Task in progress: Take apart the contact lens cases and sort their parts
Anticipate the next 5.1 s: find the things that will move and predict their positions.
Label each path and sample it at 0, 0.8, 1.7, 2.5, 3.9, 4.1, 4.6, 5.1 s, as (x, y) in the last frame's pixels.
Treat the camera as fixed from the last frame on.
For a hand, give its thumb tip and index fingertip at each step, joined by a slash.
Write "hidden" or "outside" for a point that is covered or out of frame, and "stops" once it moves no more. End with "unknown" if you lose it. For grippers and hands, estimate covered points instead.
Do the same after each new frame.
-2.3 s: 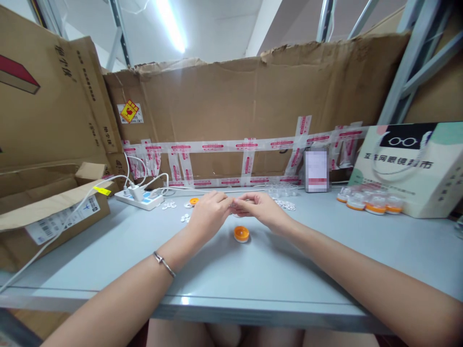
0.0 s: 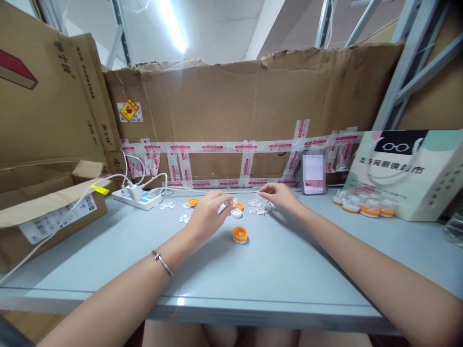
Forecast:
orange lens case cup: (240, 234) (240, 234) (241, 236) (239, 233) (236, 230) (237, 228) (239, 215) (220, 205)
white lens holder frame: (233, 201) (232, 204) (278, 192) (279, 202) hidden hidden hidden hidden
left hand: (233, 205)/(236, 201) (231, 206)/(235, 209) (245, 236)/(248, 237) (245, 245)/(243, 243) (239, 241)/(239, 222) (240, 240)/(240, 222) (243, 232)/(242, 212) (220, 209)/(218, 207)
right hand: (258, 195)/(259, 196) (236, 206)/(231, 203) (278, 190)/(275, 191) (278, 200)/(278, 200) (239, 237)/(242, 232) (241, 234)/(241, 231) (243, 219)/(243, 220) (238, 224)/(237, 215)

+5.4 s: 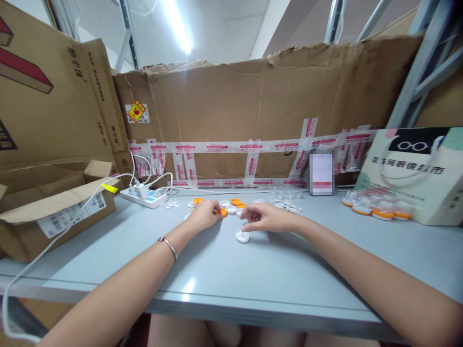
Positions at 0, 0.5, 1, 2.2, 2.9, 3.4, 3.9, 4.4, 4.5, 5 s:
small white gear: hidden hidden hidden (238, 230) (197, 218) hidden hidden hidden hidden hidden
left hand: (223, 215)/(220, 214) (230, 213)/(231, 211) (243, 238)/(240, 233) (234, 233)/(233, 234) (195, 213)/(195, 218) (241, 232)/(246, 238) (240, 233)/(241, 237) (239, 231)/(237, 234) (239, 231)/(237, 233) (235, 231)/(234, 234)
right hand: (244, 232)/(243, 223) (247, 246)/(243, 231) (244, 242)/(245, 232) (243, 242)/(243, 234) (245, 242)/(243, 233) (241, 240)/(245, 232) (241, 243)/(242, 233) (239, 241)/(243, 231) (240, 241)/(243, 232) (235, 241)/(238, 232)

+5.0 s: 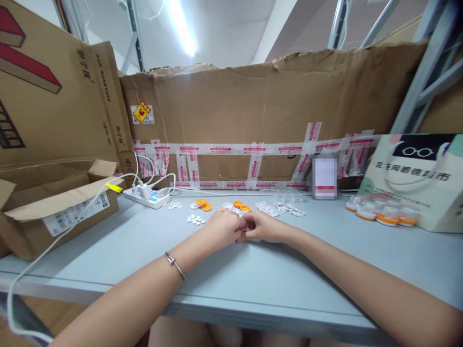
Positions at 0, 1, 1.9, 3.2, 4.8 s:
left hand: (240, 233)/(239, 236) (200, 214)/(202, 216) (239, 232)/(239, 234) (239, 230)/(238, 232) unknown

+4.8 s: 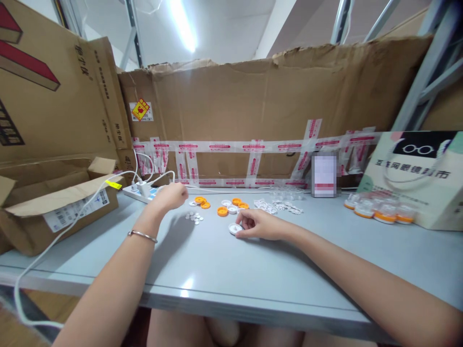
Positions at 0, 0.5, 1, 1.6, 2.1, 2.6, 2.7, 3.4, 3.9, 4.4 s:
white round case base: (235, 228) (237, 215) (242, 213) stops
flat white gear disc: hidden (235, 229) (235, 229) (235, 229) (235, 229) (233, 229) (231, 225) (164, 194) (165, 199) hidden
right hand: (237, 236)/(238, 228) (234, 221)/(235, 216) (238, 208)/(239, 205) (239, 208)/(240, 208) (244, 202)/(245, 204) (298, 186)/(301, 189) (292, 188)/(295, 190) (347, 193)/(352, 186) (351, 196)/(351, 186) unknown

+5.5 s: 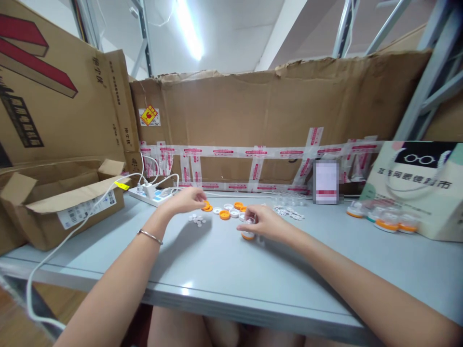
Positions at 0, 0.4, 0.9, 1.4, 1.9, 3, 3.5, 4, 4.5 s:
clear lens case cover: (249, 225) (247, 223) (246, 221) (244, 223) (241, 225) (265, 187) (267, 193) hidden hidden
white lens basket holder: hidden hidden (246, 224) (243, 227) (240, 229) (242, 227) (241, 226) (241, 227) (250, 196)
left hand: (202, 206)/(203, 202) (253, 241)/(239, 232) (246, 238)/(239, 231) (247, 238)/(239, 232) (244, 240)/(240, 233) (246, 239)/(236, 234) (244, 239)/(236, 235) (245, 239)/(239, 235) (247, 242)/(242, 236)
right hand: (239, 228)/(250, 223) (237, 223)/(250, 220) (240, 227)/(244, 223) (241, 226)/(242, 222) (245, 229)/(237, 224) (266, 186)/(268, 182) (265, 193)/(267, 191) (242, 221)/(244, 218) (244, 206)/(246, 204)

